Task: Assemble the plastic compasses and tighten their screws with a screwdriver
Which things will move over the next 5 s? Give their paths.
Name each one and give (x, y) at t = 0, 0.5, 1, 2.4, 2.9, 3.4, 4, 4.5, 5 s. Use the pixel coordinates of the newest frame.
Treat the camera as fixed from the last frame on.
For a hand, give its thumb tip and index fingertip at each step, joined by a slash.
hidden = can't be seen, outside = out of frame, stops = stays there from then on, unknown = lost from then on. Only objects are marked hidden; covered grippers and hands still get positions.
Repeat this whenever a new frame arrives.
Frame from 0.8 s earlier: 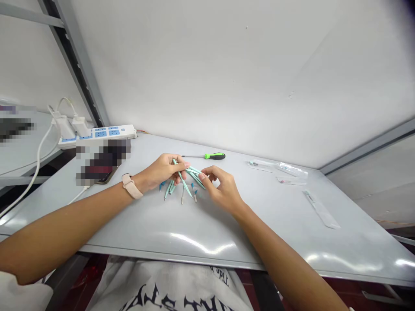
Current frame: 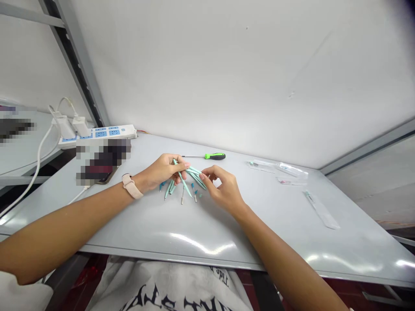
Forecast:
right hand: (201, 175)/(202, 179) (203, 174)/(202, 180) (203, 174)/(203, 176) (202, 175)/(200, 178) (201, 178)/(196, 180) (204, 181)/(200, 185) (202, 187)/(198, 191) (201, 179)/(207, 184) (203, 178)/(204, 179)

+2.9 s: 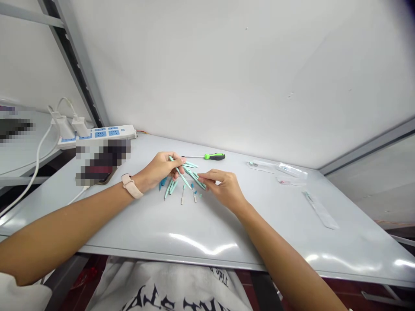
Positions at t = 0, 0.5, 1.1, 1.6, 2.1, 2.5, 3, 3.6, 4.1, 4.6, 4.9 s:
mint green plastic compass: (182, 169) (181, 169) (182, 169) (184, 173) (184, 174) (185, 177) (185, 177) (186, 175) (188, 183) (185, 193) (183, 196)
left hand: (191, 160)/(181, 166) (190, 160)/(181, 166) (191, 160)/(182, 166) (194, 164)/(185, 169) (193, 165)/(186, 171) (197, 173)/(189, 176) (199, 180)/(190, 181) (198, 170)/(189, 174) (202, 188)/(187, 186) (198, 201)/(185, 198) (199, 203)/(185, 201)
right hand: (201, 178)/(195, 180) (204, 181)/(200, 185) (202, 187)/(198, 191) (201, 179)/(207, 184) (203, 178)/(203, 180) (204, 176)/(205, 181) (201, 179)/(201, 184) (201, 179)/(201, 185) (199, 180)/(198, 184) (195, 188)/(195, 193) (192, 191)/(194, 194)

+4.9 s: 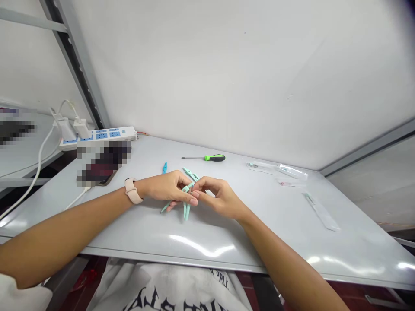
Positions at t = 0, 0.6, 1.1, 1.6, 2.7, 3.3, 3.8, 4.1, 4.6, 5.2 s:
mint green plastic compass: (184, 198) (184, 197) (184, 178) (174, 172) (179, 180) (177, 187) (177, 188) (179, 190) stops
small white pencil insert: hidden (209, 177) (210, 185) (210, 199) stops
left hand: (200, 205)/(186, 203) (201, 204)/(187, 201) (200, 175)/(190, 179) (184, 161)/(182, 163) (195, 170)/(191, 176) (192, 175)/(189, 171) (189, 176)/(190, 174) (190, 176)/(189, 174) (171, 163)/(172, 166) (170, 169)/(161, 176)
right hand: (192, 193)/(194, 196) (206, 175)/(208, 180) (213, 176)/(215, 180) (211, 190)/(214, 193) (210, 180)/(214, 187) (208, 180)/(212, 187) stops

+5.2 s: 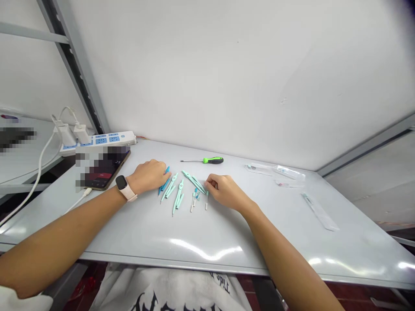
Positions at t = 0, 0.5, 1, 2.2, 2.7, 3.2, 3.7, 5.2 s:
mint green plastic compass: (195, 181) (193, 180) (194, 180) (188, 170) (185, 174) stops
left hand: (169, 173)/(160, 179) (171, 174)/(161, 181) (172, 174)/(162, 181) (199, 179)/(191, 178) (196, 167)/(188, 172) stops
right hand: (208, 184)/(209, 191) (198, 186)/(203, 190) (198, 186)/(205, 191) (200, 179)/(201, 187) (202, 178)/(201, 191) (202, 178)/(199, 186) (203, 177)/(202, 186) (198, 181)/(201, 176)

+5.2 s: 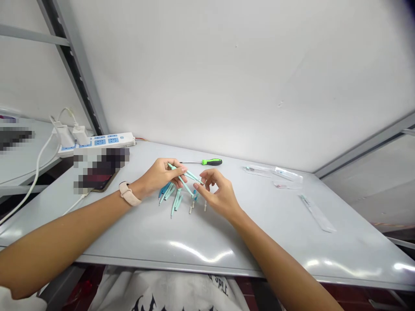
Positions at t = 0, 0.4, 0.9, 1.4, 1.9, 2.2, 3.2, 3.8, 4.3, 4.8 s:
mint green plastic compass: (183, 176) (183, 176) (183, 174) (183, 174) (181, 173) (180, 174) (178, 177) (178, 177) (184, 191) (186, 200)
left hand: (195, 169)/(184, 174) (194, 169)/(184, 174) (191, 166)/(183, 172) (192, 166)/(185, 173) (189, 163)/(180, 169) (188, 160)/(179, 168) (185, 158)/(178, 168) (187, 159)/(179, 170) (192, 180)/(195, 181) (193, 198)/(200, 194)
right hand: (196, 183)/(200, 178) (198, 181)/(198, 184) (202, 181)/(205, 184) (201, 182)/(201, 185) (200, 181)/(198, 182) (201, 178)/(202, 179) (200, 188)/(197, 192) (201, 182)/(203, 193) (198, 180)/(199, 190) (195, 184)/(197, 194)

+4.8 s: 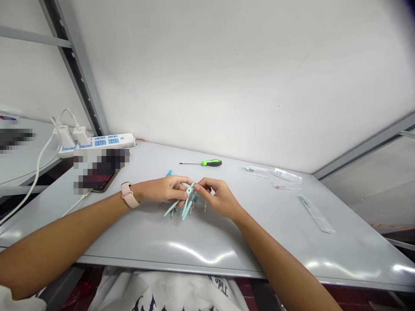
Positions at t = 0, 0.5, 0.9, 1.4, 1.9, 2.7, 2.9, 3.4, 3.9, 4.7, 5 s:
mint green plastic compass: (185, 200) (182, 181) (171, 177) (167, 171) (164, 171) (157, 188) (160, 190) (167, 192) (164, 194) stops
blue plastic compass: (168, 176) (168, 176) (168, 176) (168, 176) (168, 176) (168, 176) (167, 186) (173, 187) stops
small white pencil insert: hidden (201, 184) (200, 193) (202, 201) (202, 203) stops
left hand: (192, 199)/(200, 195) (192, 170)/(187, 178) (183, 159)/(178, 173) (174, 158)/(173, 168) (172, 162)/(169, 171) (170, 170)/(168, 173) (171, 171)/(169, 173) (176, 178)/(173, 178) (173, 174)/(170, 179) stops
right hand: (195, 185)/(197, 195) (207, 173)/(206, 181) (206, 180)/(208, 190) (208, 190)/(212, 195) (207, 191)/(211, 197) (206, 191)/(209, 197) (206, 191)/(208, 196) (206, 191)/(207, 196) (204, 188)/(210, 195) (200, 185)/(208, 194) (200, 184)/(207, 194)

